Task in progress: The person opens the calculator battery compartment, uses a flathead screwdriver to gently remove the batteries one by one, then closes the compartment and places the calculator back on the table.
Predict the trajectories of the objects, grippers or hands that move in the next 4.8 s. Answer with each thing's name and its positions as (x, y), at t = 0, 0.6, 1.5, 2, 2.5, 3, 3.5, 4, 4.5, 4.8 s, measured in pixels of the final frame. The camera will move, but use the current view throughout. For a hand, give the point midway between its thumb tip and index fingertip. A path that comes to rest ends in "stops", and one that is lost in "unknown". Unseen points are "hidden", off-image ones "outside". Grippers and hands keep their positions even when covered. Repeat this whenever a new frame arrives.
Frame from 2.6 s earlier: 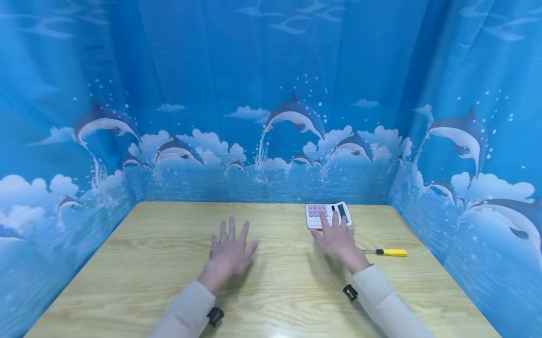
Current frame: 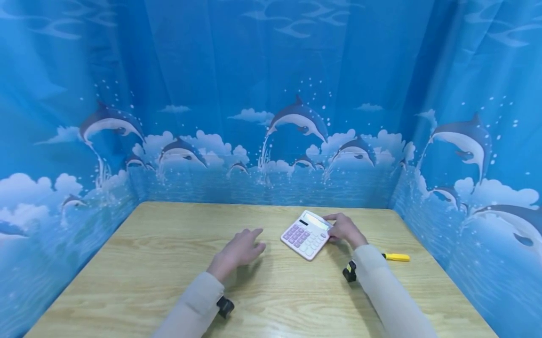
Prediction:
white and pink calculator: (307, 235) (301, 240) (287, 249) (283, 253) (279, 256) (276, 257) (276, 256) (277, 256) (279, 252) (280, 251)
left hand: (263, 238) (264, 239) (265, 241) (264, 244) (261, 246) (260, 248) (259, 251) (262, 253) (264, 245) (266, 245)
right hand: (327, 228) (317, 231) (303, 236) (299, 238) (295, 241) stops

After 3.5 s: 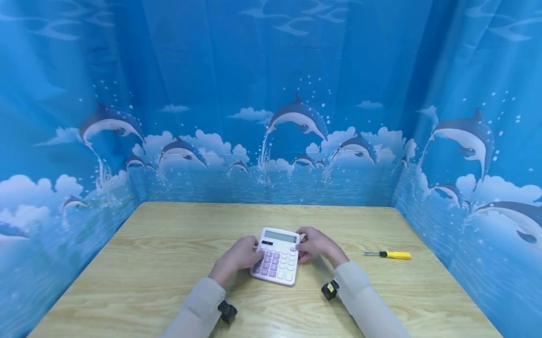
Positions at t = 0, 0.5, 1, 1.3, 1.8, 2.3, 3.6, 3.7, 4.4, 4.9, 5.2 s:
white and pink calculator: (276, 255) (278, 255) (280, 251) (281, 250) (279, 248) (276, 245) stops

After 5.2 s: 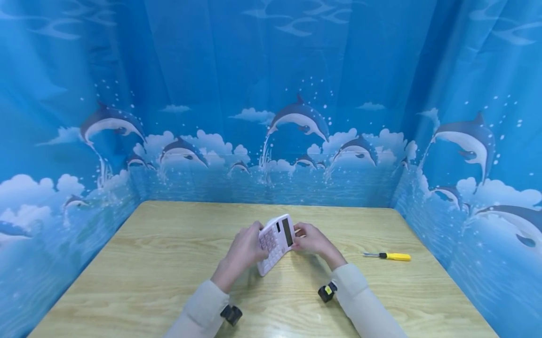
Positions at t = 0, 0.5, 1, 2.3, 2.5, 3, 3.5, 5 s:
left hand: (264, 244) (264, 244) (264, 245) (265, 245) (266, 245) (266, 244) (269, 244) (280, 252)
right hand: (291, 238) (291, 238) (291, 237) (291, 234) (288, 232) (285, 227) (285, 222) (290, 226)

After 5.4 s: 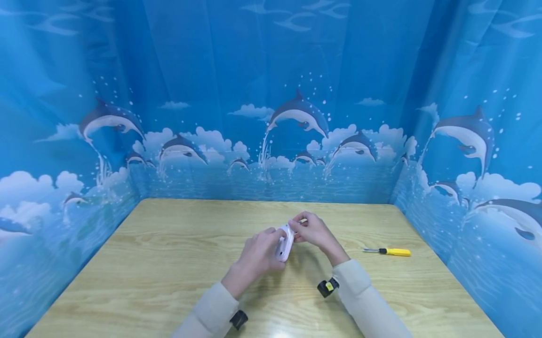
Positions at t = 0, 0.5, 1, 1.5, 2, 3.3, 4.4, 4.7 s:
white and pink calculator: (285, 244) (286, 248) (286, 251) (282, 252) (279, 253) stops
left hand: (284, 252) (287, 256) (289, 259) (286, 256) (269, 243) (261, 241) stops
right hand: (290, 223) (290, 228) (291, 232) (292, 232) (292, 233) (291, 236) stops

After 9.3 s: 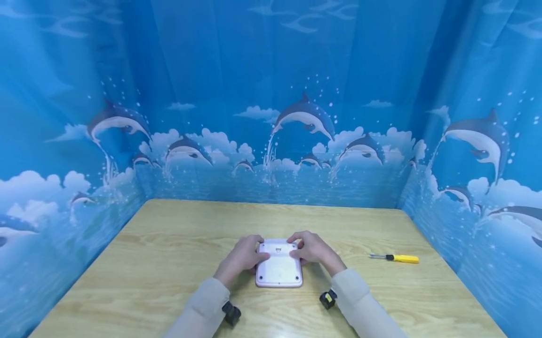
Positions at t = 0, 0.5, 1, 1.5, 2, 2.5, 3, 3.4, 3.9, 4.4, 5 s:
right hand: (288, 250) (289, 250) (289, 250) (283, 246) (276, 248) stops

